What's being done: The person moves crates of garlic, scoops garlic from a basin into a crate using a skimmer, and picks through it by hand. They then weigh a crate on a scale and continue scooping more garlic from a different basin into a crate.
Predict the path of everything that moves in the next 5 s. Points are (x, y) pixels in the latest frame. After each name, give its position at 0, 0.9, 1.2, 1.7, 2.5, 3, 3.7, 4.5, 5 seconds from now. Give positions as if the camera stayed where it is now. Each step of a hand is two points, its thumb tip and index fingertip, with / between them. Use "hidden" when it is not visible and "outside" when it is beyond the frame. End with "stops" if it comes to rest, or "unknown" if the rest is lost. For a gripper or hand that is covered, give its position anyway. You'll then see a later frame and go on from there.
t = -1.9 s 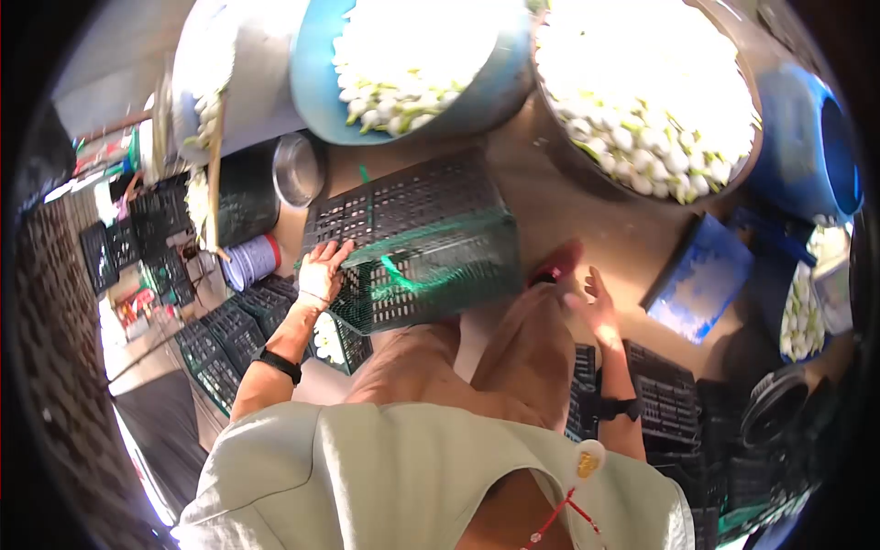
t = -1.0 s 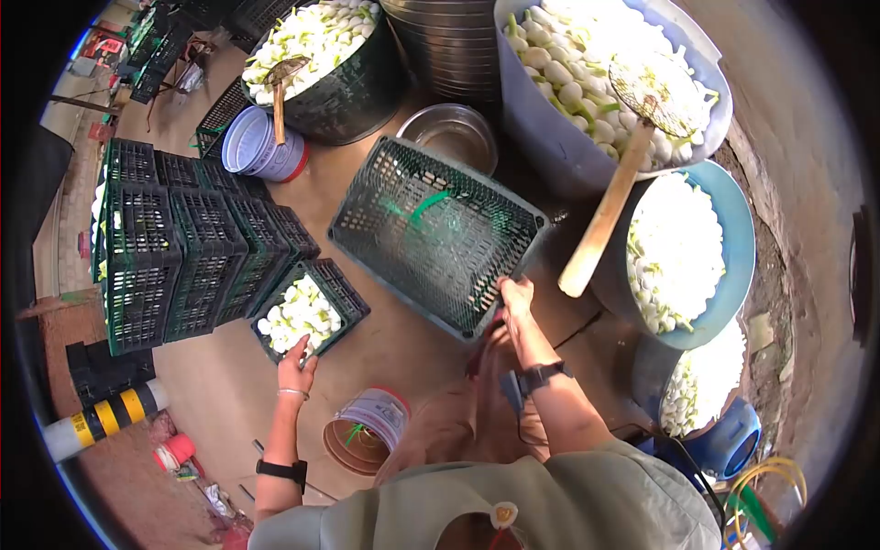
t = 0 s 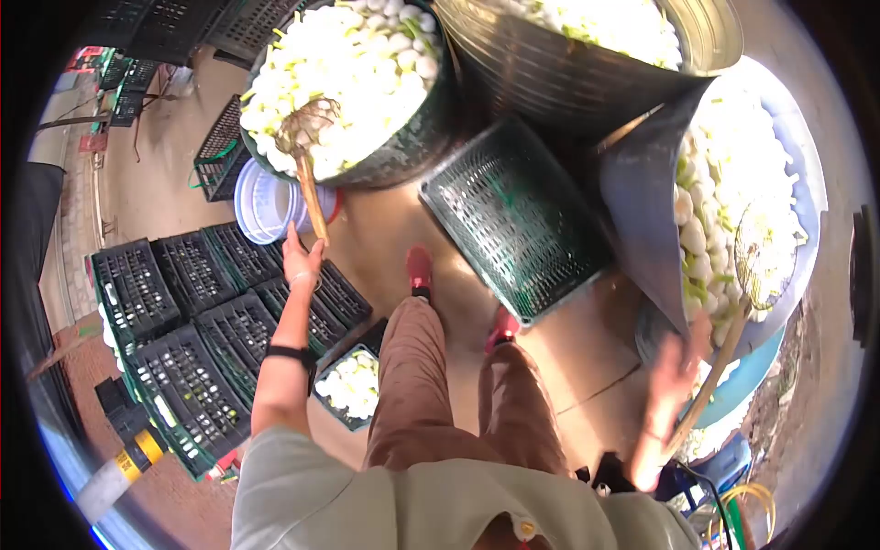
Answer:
small wire skimmer with short wooden handle: (305, 168) (213, 101) outside outside outside outside (514, 121) outside outside
large wire skimmer with long wooden handle: (736, 327) (751, 296) (817, 242) (660, 43) (589, 26) (641, 39) (622, 382) (721, 150) (617, 63)
left hand: (323, 244)/(290, 223) (228, 152)/(221, 146) outside outside outside outside (500, 252)/(495, 191) outside outside
right hand: (676, 341)/(699, 321) (696, 357)/(698, 341) (813, 312)/(799, 281) (646, 12)/(665, 26) outside/(579, 1) outside (572, 497)/(598, 449) (719, 135)/(734, 136) (594, 28)/(605, 38)

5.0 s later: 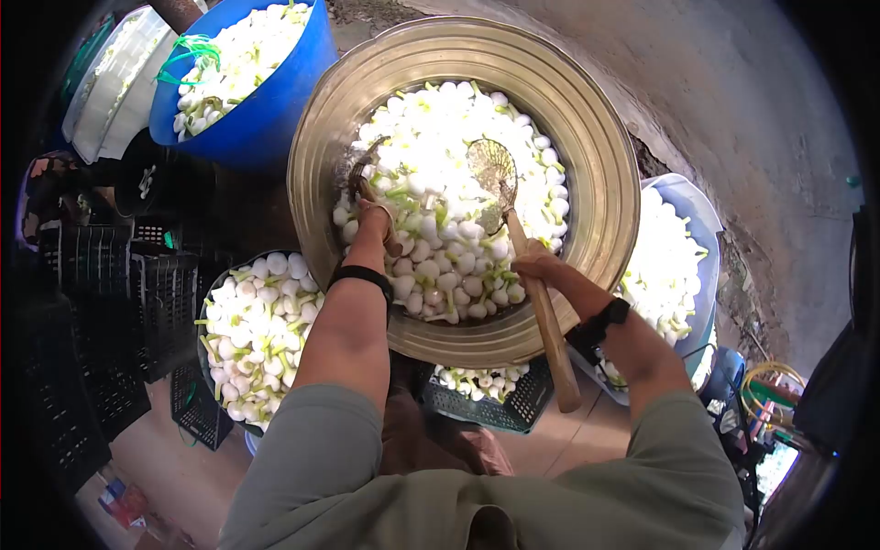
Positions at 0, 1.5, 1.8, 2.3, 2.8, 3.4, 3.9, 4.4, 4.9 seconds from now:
dark green plastic crate: (484, 392) (484, 392) (484, 392) (484, 392) (484, 392) (485, 374) stops
small wire skimmer with short wooden handle: (367, 195) (519, 454) (518, 477) (421, 430) (287, 410) (314, 415) stops
large wire skimmer with long wooden handle: (520, 245) (636, 466) (606, 499) (573, 464) (652, 381) (630, 383) stops
left hand: (387, 209)/(378, 213) (559, 507)/(545, 490) (541, 513)/(532, 501) (434, 473)/(416, 446) (315, 443)/(287, 430) (439, 391)/(436, 380) (431, 403)/(423, 400) (447, 395)/(447, 385) (430, 403)/(423, 397)
right hand: (509, 269)/(517, 265) (632, 512)/(630, 485) (598, 526)/(599, 505) (563, 489)/(576, 474) (638, 425)/(653, 409) (533, 382)/(534, 376) (546, 393)/(547, 392) (513, 414)/(511, 409) (523, 439)/(528, 436)

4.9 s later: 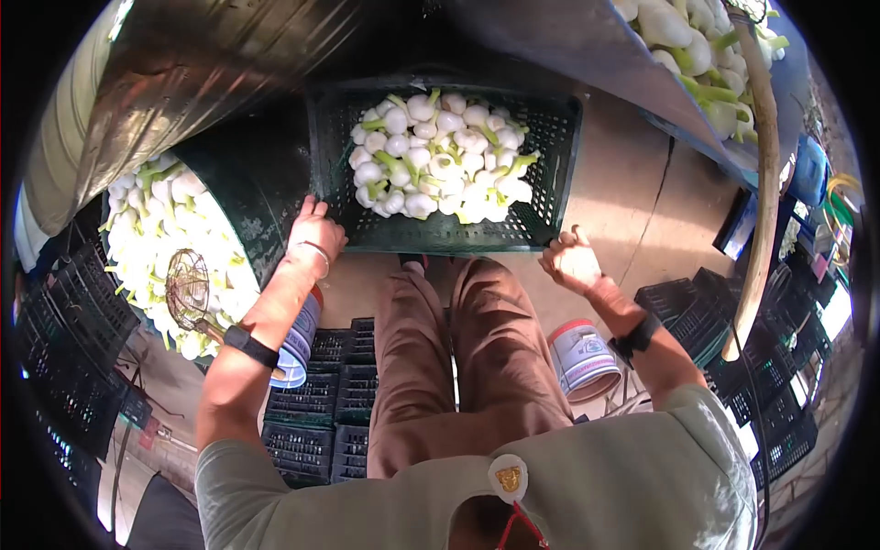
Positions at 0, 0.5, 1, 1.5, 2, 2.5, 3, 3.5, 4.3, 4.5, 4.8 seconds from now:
small wire skimmer with short wooden handle: (206, 324) (206, 324) (206, 324) (225, 317) (207, 374) (241, 306) (231, 312) (217, 314) (176, 371) (232, 394) (356, 339)
large wire skimmer with long wooden handle: (766, 131) (766, 131) (766, 131) (772, 83) hidden (220, 224) (211, 248) (210, 276) (202, 329) (290, 368) (554, 242)
left hand: (342, 241)/(333, 236) (403, 151)/(382, 113) (306, 227)/(278, 204) (261, 335)/(234, 345) (223, 385)/(224, 385) (246, 311)/(253, 310) (238, 313)/(245, 314) (221, 318)/(229, 322) (188, 395)/(190, 391) (262, 424)/(262, 418) (389, 363)/(381, 361)
right hand: (543, 261)/(551, 253) (431, 140)/(418, 116) (562, 241)/(579, 173) (749, 255)/(741, 244) outside (223, 277)/(212, 252) (220, 294)/(208, 271) (216, 328)/(217, 301) (224, 400)/(217, 366) (330, 454)/(317, 405) (576, 301)/(584, 250)

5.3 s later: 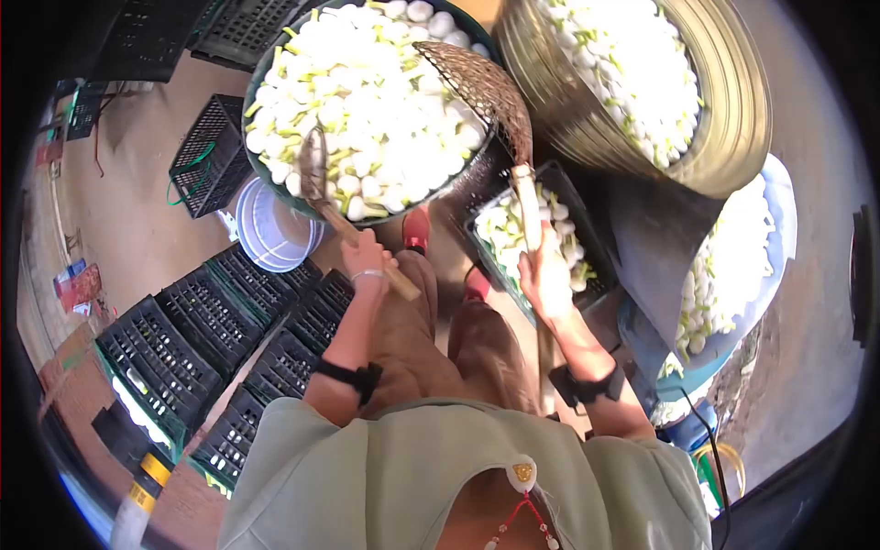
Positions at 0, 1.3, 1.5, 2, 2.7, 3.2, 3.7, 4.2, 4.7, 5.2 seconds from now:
small wire skimmer with short wooden handle: (335, 220) (339, 144) (347, 153) (488, 291) (334, 224) (356, 182) (351, 143) (337, 139) (378, 202) (491, 265)
large wire skimmer with long wooden handle: (528, 206) (431, 162) (453, 177) (577, 333) (572, 273) (468, 149) (439, 156) (437, 174) (512, 259) (591, 326)
left hand: (374, 234)/(367, 236) (358, 160)/(355, 163) (370, 177)/(363, 178) (505, 319)/(498, 318) (369, 240)/(359, 242) (383, 187)/(385, 192) (368, 154)/(369, 161) (353, 159)/(348, 158) (409, 242)/(398, 240) (501, 294)/(493, 290)
right hand: (525, 256)/(548, 226) (427, 193)/(425, 183) (451, 221)/(449, 205) (564, 372)/(563, 349) (555, 321)/(577, 294) (461, 179)/(475, 164) (425, 180)/(433, 174) (430, 200)/(429, 192) (509, 298)/(506, 280) (583, 358)/(597, 343)

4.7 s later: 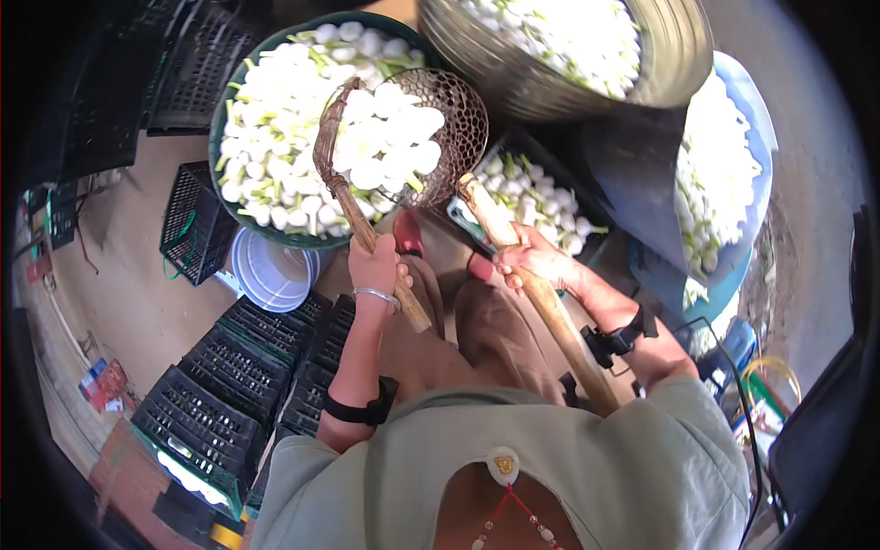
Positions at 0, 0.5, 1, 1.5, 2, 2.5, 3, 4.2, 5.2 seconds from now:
small wire skimmer with short wooden handle: (352, 209) (479, 238) (332, 241) (331, 197) (318, 167) (297, 194) (435, 251) (289, 227) (320, 237)
large wire skimmer with long wooden handle: (492, 223) (597, 271) (533, 202) (445, 154) (411, 161) (431, 175) (565, 269) (725, 261) (714, 260)
left hand: (391, 237)/(381, 239) (498, 264)/(489, 262) (372, 250)/(366, 254) (346, 195)/(351, 204) (338, 177)/(339, 184) (324, 210)/(321, 216) (463, 282)/(459, 286) (316, 244)/(287, 246) (492, 212)/(504, 194)
right hand: (500, 260)/(494, 245) (599, 304)/(609, 286) (540, 254)/(553, 221) (436, 177)/(445, 167) (406, 177)/(405, 175) (435, 206)/(425, 198) (573, 315)/(562, 294) (719, 292)/(731, 278) (535, 256)/(542, 226)

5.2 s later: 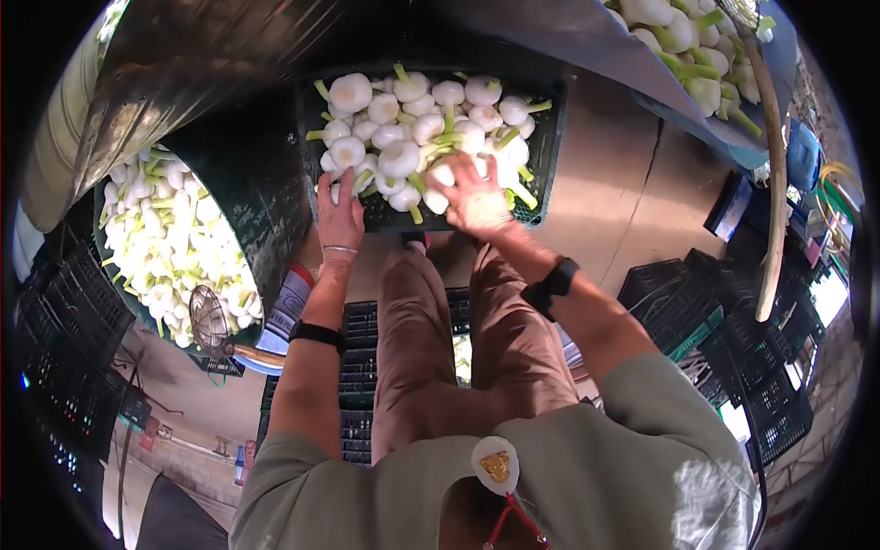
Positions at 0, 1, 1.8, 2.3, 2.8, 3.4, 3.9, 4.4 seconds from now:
left hand: (355, 199)/(349, 169) (371, 213)/(333, 182) (433, 175)/(408, 147) (369, 132)/(335, 115) (393, 214)/(370, 197) (400, 217)/(384, 192) (398, 213)/(382, 189) (377, 146)/(361, 117)
right hand: (455, 206)/(432, 168) (503, 195)/(518, 164) (446, 120)/(439, 95) (484, 162)/(494, 130) (454, 170)/(457, 143) (479, 212)/(483, 188) (470, 145)/(482, 152) (472, 99)/(476, 92)

